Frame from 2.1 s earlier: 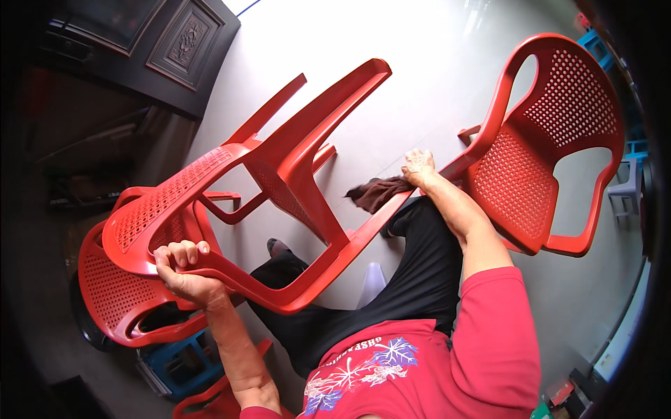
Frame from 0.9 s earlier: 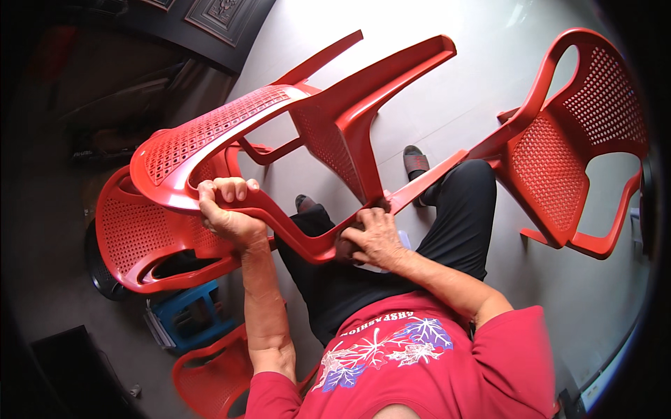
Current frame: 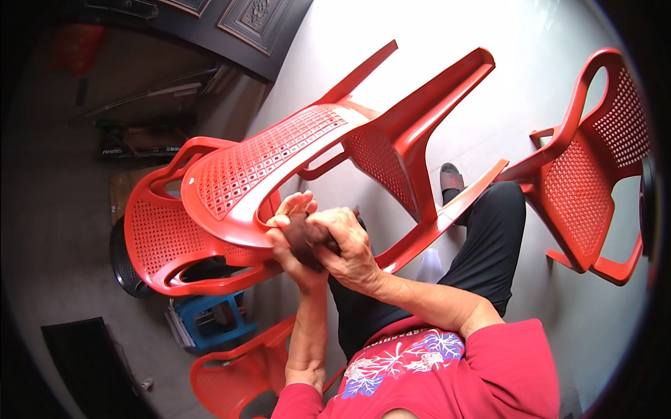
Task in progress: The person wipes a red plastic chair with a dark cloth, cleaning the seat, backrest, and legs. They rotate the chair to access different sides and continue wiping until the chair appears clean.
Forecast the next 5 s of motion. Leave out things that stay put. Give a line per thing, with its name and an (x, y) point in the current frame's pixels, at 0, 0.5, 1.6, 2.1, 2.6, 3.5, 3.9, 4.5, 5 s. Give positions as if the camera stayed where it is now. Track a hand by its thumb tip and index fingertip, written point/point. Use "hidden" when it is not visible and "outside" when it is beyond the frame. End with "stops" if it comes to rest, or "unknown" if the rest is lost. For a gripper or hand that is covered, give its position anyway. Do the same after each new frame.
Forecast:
red plastic armchair: (335, 162) (347, 148) (348, 142) (319, 152) (305, 151) (314, 163) (304, 165) (314, 156) (329, 184)
dark brown cloth: (304, 239) (396, 178) (436, 108) (363, 122) (254, 227) (287, 268) (343, 169) (344, 245) (380, 276)
left hand: (266, 234)/(294, 207) (261, 225)/(284, 233) (276, 228)/(287, 242) (290, 235)/(302, 246) (324, 246)/(329, 249) (354, 249)/(345, 235) (304, 277)/(316, 210) (287, 263)/(303, 211) (234, 226)/(236, 210)
right hand: (317, 244)/(311, 219) (407, 189)/(404, 170) (423, 127)/(429, 112) (371, 128)/(373, 113) (269, 237)/(252, 226) (309, 282)/(288, 269) (342, 163)/(343, 152) (350, 269)/(348, 246) (379, 273)/(384, 267)

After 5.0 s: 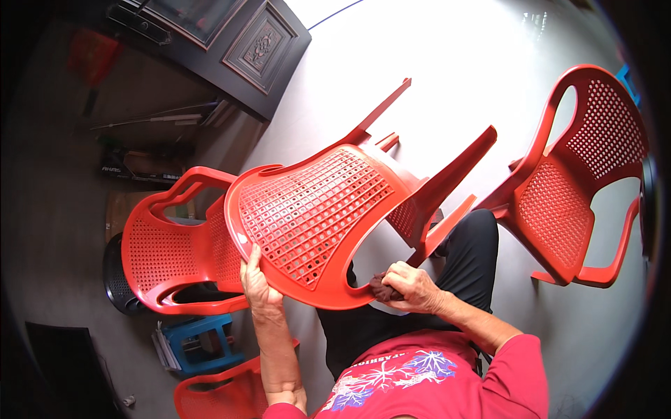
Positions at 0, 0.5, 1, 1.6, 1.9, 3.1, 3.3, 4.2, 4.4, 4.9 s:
red plastic armchair: (341, 209) (341, 210) (342, 214) (337, 210) (330, 213) (323, 211) (327, 207) (334, 212) (341, 218) (340, 221)
dark brown cloth: (384, 289) (392, 168) (378, 147) (357, 220) (346, 198) (302, 283) (306, 268) (298, 261) (340, 245) (390, 185)
left hand: (253, 243)/(253, 230) (271, 260)/(262, 245) (274, 264)/(266, 252) (278, 261)/(266, 248) (280, 266)/(270, 254) (263, 271)/(272, 258) (277, 264)/(269, 253) (284, 269)/(273, 258) stops
right hand: (382, 287)/(388, 280) (398, 172)/(397, 166) (395, 160)/(379, 153) (367, 238)/(364, 224) (361, 184)/(358, 172) (308, 298)/(298, 283) (310, 263)/(305, 253) (307, 269)/(302, 263) (351, 243)/(348, 236) (400, 187)/(405, 180)

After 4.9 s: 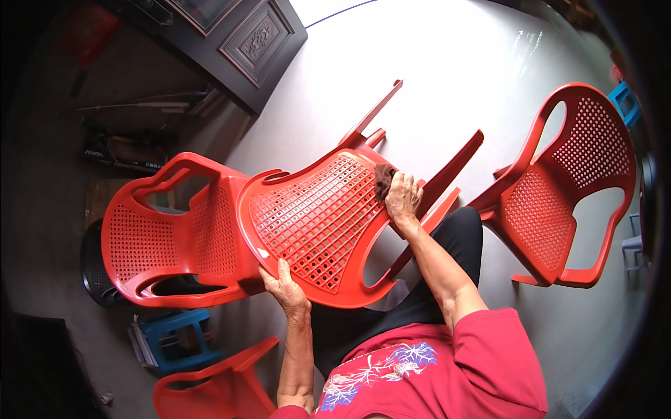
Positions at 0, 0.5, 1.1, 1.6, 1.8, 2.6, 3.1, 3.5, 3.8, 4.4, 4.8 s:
red plastic armchair: (335, 215) (331, 209) (326, 210) (328, 216) (329, 215) (325, 219) (324, 192) (338, 185) (365, 189) (371, 201) (373, 195)
dark brown cloth: (384, 182) (305, 275) (252, 196) (322, 293) (336, 294) (382, 171) (382, 138) (383, 153) (329, 218) (313, 228) (337, 243)
left hand: (281, 260)/(268, 248) (256, 272)/(273, 249) (263, 272)/(272, 250) (240, 276)/(263, 248) (242, 265)/(265, 240) (233, 233)/(258, 224) (261, 236)/(260, 224) (301, 254)/(300, 244) (344, 288)/(335, 277) (307, 294)/(329, 268) (272, 230)/(306, 234)
right hand: (394, 184)/(399, 178) (310, 284)/(314, 277) (249, 190)/(251, 187) (328, 299)/(315, 291) (342, 298)/(331, 287) (387, 168)/(391, 167) (381, 134)/(383, 133) (356, 157)/(356, 148) (296, 222)/(292, 212) (310, 235)/(307, 223) (317, 256)/(314, 245)

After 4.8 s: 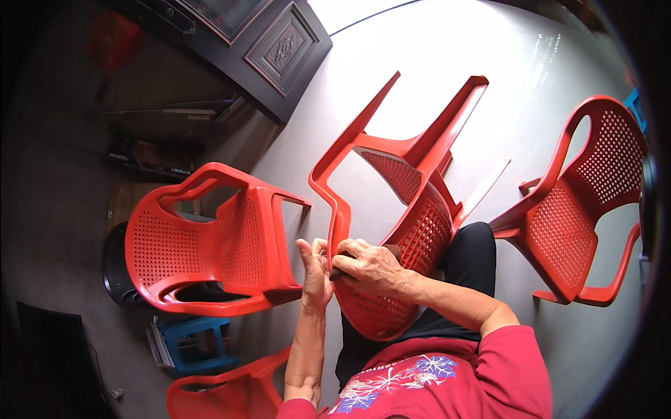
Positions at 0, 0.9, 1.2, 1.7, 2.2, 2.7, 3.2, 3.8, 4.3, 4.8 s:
red plastic armchair: (398, 215) (404, 196) (405, 190) (411, 194) (411, 195) (421, 187) (417, 190) (418, 187) (414, 187) (415, 192)
dark brown cloth: (362, 262) (360, 165) (381, 151) (352, 177) (409, 158) (473, 151) (467, 131) (445, 170) (464, 117) (392, 255)
left hand: (298, 248)/(332, 252) (383, 276)/(367, 275) (386, 275)/(371, 257) (383, 277)/(370, 261) (376, 271)/(370, 257) (377, 273)/(370, 262) (375, 266)/(368, 253) (372, 259)/(375, 260) (371, 258)/(374, 258) (378, 259)/(378, 250)
right hand: (342, 274)/(339, 263) (369, 144)/(371, 136) (372, 136)/(375, 136) (353, 162)/(352, 155) (412, 170)/(412, 160) (485, 136)/(486, 133) (471, 137)/(478, 121) (455, 169)/(455, 157) (471, 120)/(472, 111) (401, 252)/(399, 242)

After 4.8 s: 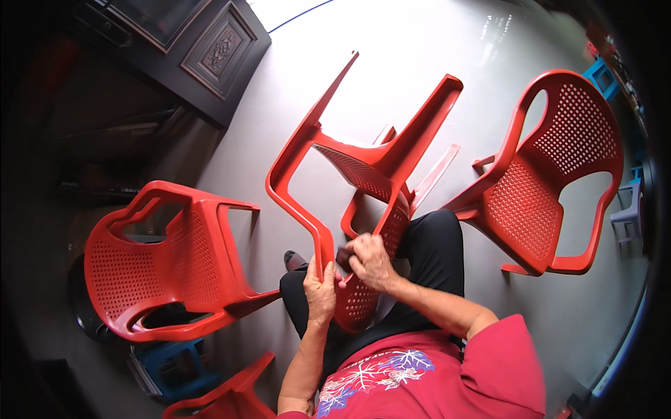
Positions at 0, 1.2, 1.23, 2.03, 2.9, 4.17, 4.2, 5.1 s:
red plastic armchair: (362, 189) (355, 179) (354, 178) (361, 182) (372, 184) (358, 171) (350, 178) (290, 182)
dark brown cloth: (346, 257) (278, 150) (282, 143) (348, 109) (357, 251) (357, 110) (349, 107) (199, 169)
left hand: (331, 263)/(330, 253) (349, 280)/(341, 265) (348, 281)/(341, 265) (355, 281)/(346, 264) (340, 267)/(333, 239) (266, 200)/(268, 186) (273, 208)/(264, 189) (263, 249)/(262, 244)
right hand: (355, 253)/(351, 242) (282, 145)/(281, 139) (286, 136)/(286, 132) (318, 127)/(319, 129) (335, 261)/(331, 239) (375, 129)/(355, 115) (370, 125)/(351, 111) (193, 203)/(177, 189)

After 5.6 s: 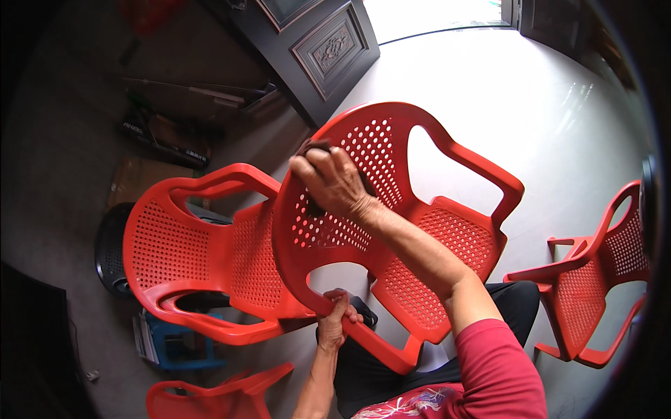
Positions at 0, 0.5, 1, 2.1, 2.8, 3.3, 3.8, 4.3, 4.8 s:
dark brown cloth: (330, 173) (355, 188) (391, 217) (434, 302) (435, 214) (421, 293) (484, 228) (446, 301) (418, 306)
left hand: (345, 297)/(343, 291) (338, 295)/(292, 294) (331, 302)/(288, 301) (327, 291)/(285, 291) (330, 296)/(288, 296) (327, 290)/(286, 291) (324, 289)/(285, 286) (327, 282)/(286, 280) (327, 284)/(285, 283)
right hand: (308, 178)/(296, 163) (338, 183)/(339, 157) (394, 220)/(399, 198) (428, 322)/(418, 313) (426, 204)/(420, 190) (410, 299)/(406, 283) (488, 231)/(501, 224) (446, 296)/(454, 306) (419, 328)/(419, 314)

